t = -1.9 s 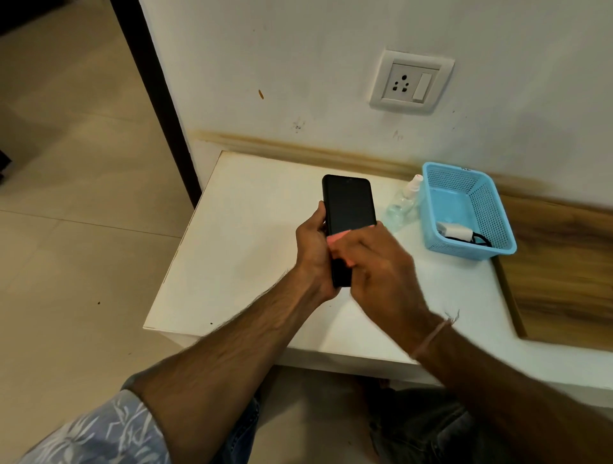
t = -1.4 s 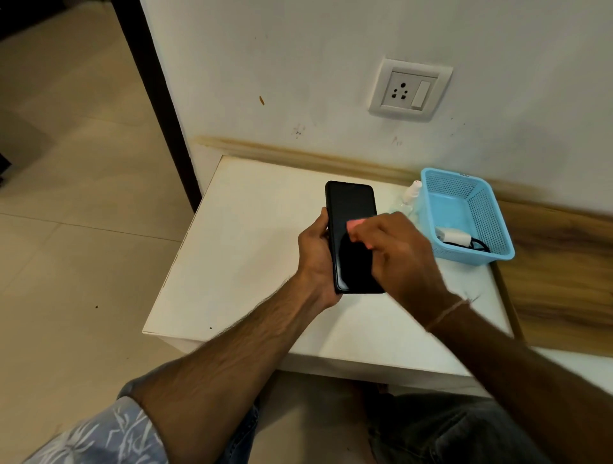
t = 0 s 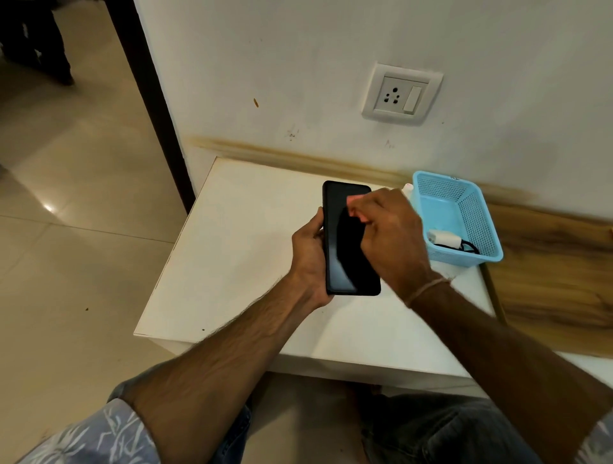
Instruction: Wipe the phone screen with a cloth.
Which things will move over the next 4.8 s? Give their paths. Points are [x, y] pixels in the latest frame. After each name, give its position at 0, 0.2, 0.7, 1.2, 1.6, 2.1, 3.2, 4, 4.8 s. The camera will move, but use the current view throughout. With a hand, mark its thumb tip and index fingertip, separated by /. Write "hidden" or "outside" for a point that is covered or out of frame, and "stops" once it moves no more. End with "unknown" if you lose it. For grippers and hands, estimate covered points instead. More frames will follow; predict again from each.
black smartphone: [349, 238] [344, 224] [344, 238] [345, 234] [342, 234] [327, 243] [346, 235] stops
pink-orange cloth: [354, 203] [322, 235] [336, 222] [350, 198] [341, 191] [318, 212] [340, 179] [338, 184] [330, 188]
right hand: [366, 219]/[352, 215] [338, 252]/[327, 240] [351, 241]/[338, 227] [359, 215]/[345, 203] [353, 209]/[338, 202] [333, 229]/[317, 222] [352, 188]/[336, 182] [348, 194]/[333, 187] [341, 207]/[326, 199]

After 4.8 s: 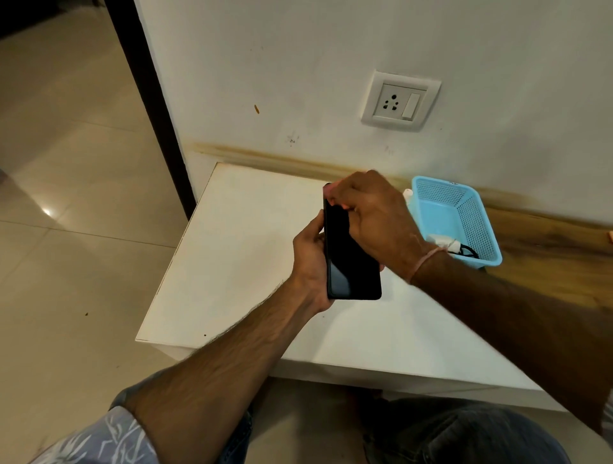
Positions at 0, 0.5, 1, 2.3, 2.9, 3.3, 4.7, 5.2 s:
black smartphone: [347, 243] [343, 247] [344, 240] [340, 238] [344, 195] [342, 280] [345, 278] [335, 208]
pink-orange cloth: [331, 193] [337, 204] [364, 200] [365, 280] [352, 223] [349, 184] [360, 187] [347, 235]
left hand: [337, 215]/[363, 226] [336, 217]/[361, 226] [328, 214]/[359, 227] [317, 203]/[365, 223] [327, 209]/[366, 221] [319, 213]/[360, 222] [319, 214]/[343, 209] [319, 208]/[363, 229]
right hand: [343, 212]/[328, 204] [344, 231]/[326, 219] [355, 224]/[347, 196] [328, 334]/[335, 276] [311, 258]/[324, 213] [301, 194]/[320, 166] [310, 197]/[329, 173] [304, 289]/[313, 235]

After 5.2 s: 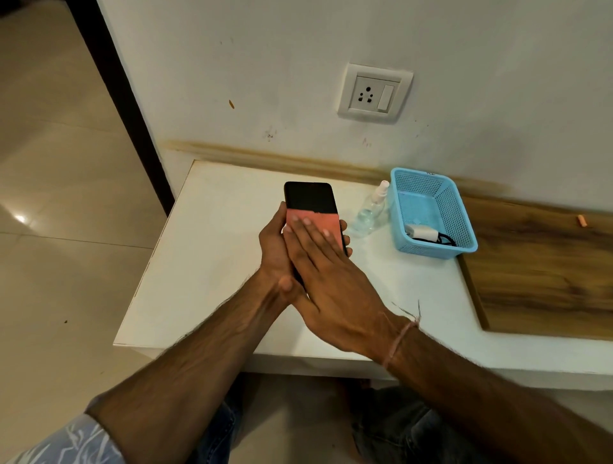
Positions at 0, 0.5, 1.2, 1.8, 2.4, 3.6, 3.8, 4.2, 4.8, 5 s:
black smartphone: [311, 202] [311, 231] [312, 232] [318, 235] [324, 225] [332, 212] [330, 214] [322, 221] [321, 242] [320, 243]
pink-orange cloth: [319, 228] [338, 260] [364, 251] [373, 249] [386, 246] stops
left hand: [295, 202]/[340, 221] [287, 204]/[335, 219] [288, 203]/[332, 215] [289, 206]/[330, 223] [291, 197]/[331, 213] [293, 191]/[324, 204] [294, 191]/[327, 206] [287, 196]/[323, 208] [290, 218]/[307, 226] [288, 217]/[307, 228]
right hand: [280, 283]/[289, 230] [362, 298]/[317, 267] [392, 265]/[361, 237] [350, 230]/[339, 232] [347, 230]/[332, 220] [353, 232]/[337, 221] [349, 230]/[334, 220] [338, 230]/[327, 222] [333, 241]/[328, 236] [335, 241]/[330, 236]

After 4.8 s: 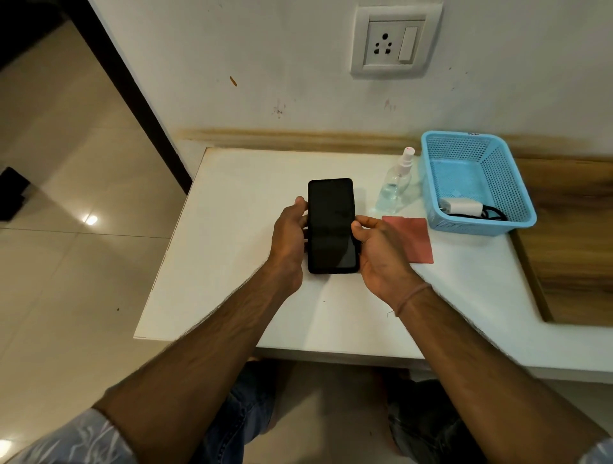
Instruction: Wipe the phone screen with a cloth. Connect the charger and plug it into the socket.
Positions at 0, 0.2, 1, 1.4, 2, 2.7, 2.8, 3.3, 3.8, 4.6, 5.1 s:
black smartphone: [332, 226] [331, 226] [335, 234] [331, 239] stops
white charger adapter: [463, 206] [463, 206] [463, 206] [462, 206] [462, 199] [497, 158] [491, 156] [457, 115] [433, 76] [493, 58] [494, 18]
black charging cable: [493, 213] [493, 213] [493, 213] [493, 213] [497, 212] [502, 210] [505, 209] [505, 189] [528, 165] [555, 110] [522, 165]
left hand: [301, 201]/[321, 208] [298, 199]/[319, 210] [328, 208]/[320, 211] [446, 193]/[437, 193] [459, 217]/[444, 214] [495, 181]/[462, 180] [499, 165]/[472, 171] [464, 114]/[453, 130] [439, 68]/[433, 87] [516, 36]/[524, 74] outside/[532, 3]
right hand: [352, 223]/[346, 217] [355, 222]/[349, 218] [395, 203]/[396, 192] [477, 215]/[460, 194] [462, 217]/[457, 190] [500, 184]/[488, 145] [492, 185]/[485, 141] [472, 187]/[468, 180] [515, 114]/[505, 160] outside [487, 200]/[462, 136]

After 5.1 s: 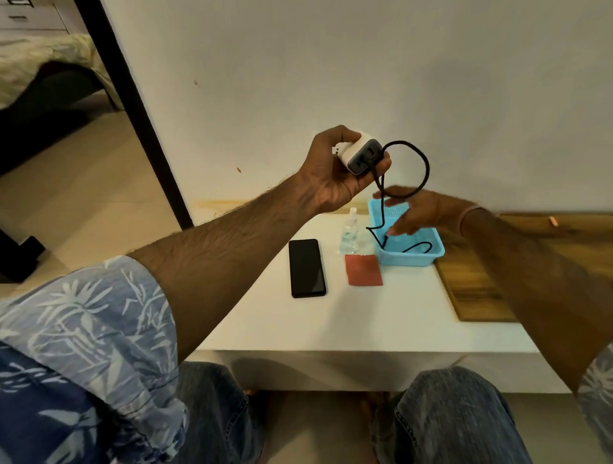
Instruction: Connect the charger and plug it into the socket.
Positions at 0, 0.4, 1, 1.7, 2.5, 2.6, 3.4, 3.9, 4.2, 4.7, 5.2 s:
white charger adapter: [359, 154] [341, 118] [287, 157] [277, 220] [304, 180] [313, 172] [331, 163] [333, 161] stops
black charging cable: [383, 210] [380, 196] [395, 102] [360, 226] [350, 242] [349, 241] [348, 246] [348, 251] stops
left hand: [365, 140]/[374, 149] [343, 102]/[362, 115] [287, 140]/[302, 150] [279, 209]/[287, 214] [313, 172]/[308, 175] [320, 170]/[315, 172] [330, 175]/[321, 165] [332, 172]/[323, 163] [332, 168]/[323, 162] [330, 165]/[322, 160] [332, 197]/[323, 200]
right hand: [392, 234]/[375, 200] [383, 231]/[375, 235] [395, 105]/[390, 124] [369, 242]/[366, 249] [339, 169]/[335, 180] [328, 158]/[322, 169] [339, 162]/[345, 160] [341, 157]/[345, 158] [339, 152]/[344, 155] [340, 150]/[347, 153] [356, 182]/[360, 182]

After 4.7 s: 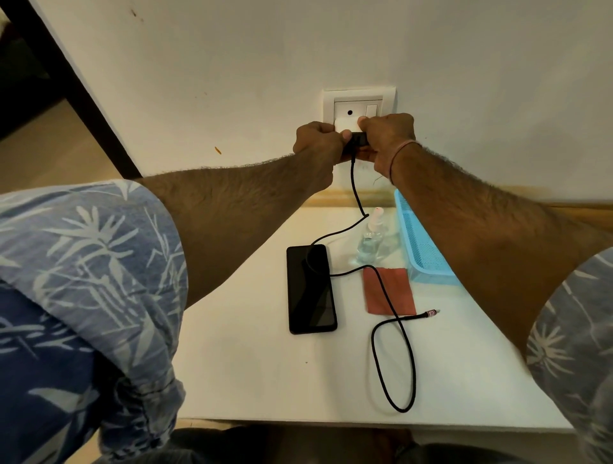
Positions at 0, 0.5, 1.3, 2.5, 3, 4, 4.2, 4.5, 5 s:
black smartphone: [311, 288] [311, 288] [311, 288] [327, 299] [303, 270] [303, 268] [304, 268] [298, 277] [263, 253]
black charging cable: [370, 267] [373, 269] [377, 276] [363, 336] [352, 330] [352, 318] [351, 320] [353, 324] [336, 304]
left hand: [346, 142]/[333, 135] [348, 191]/[335, 194] [378, 369]/[371, 374] [314, 324]/[339, 273] [312, 304]/[311, 242] [315, 307]/[308, 246] [314, 304]/[309, 250] [300, 307]/[297, 269] [262, 272]/[262, 248]
right hand: [359, 119]/[370, 123] [387, 170]/[392, 170] [366, 320]/[372, 324] [373, 295]/[372, 295] [353, 276]/[353, 278] [339, 256]/[341, 265] [341, 258]/[340, 265] [320, 283]/[329, 262] [270, 275]/[279, 238]

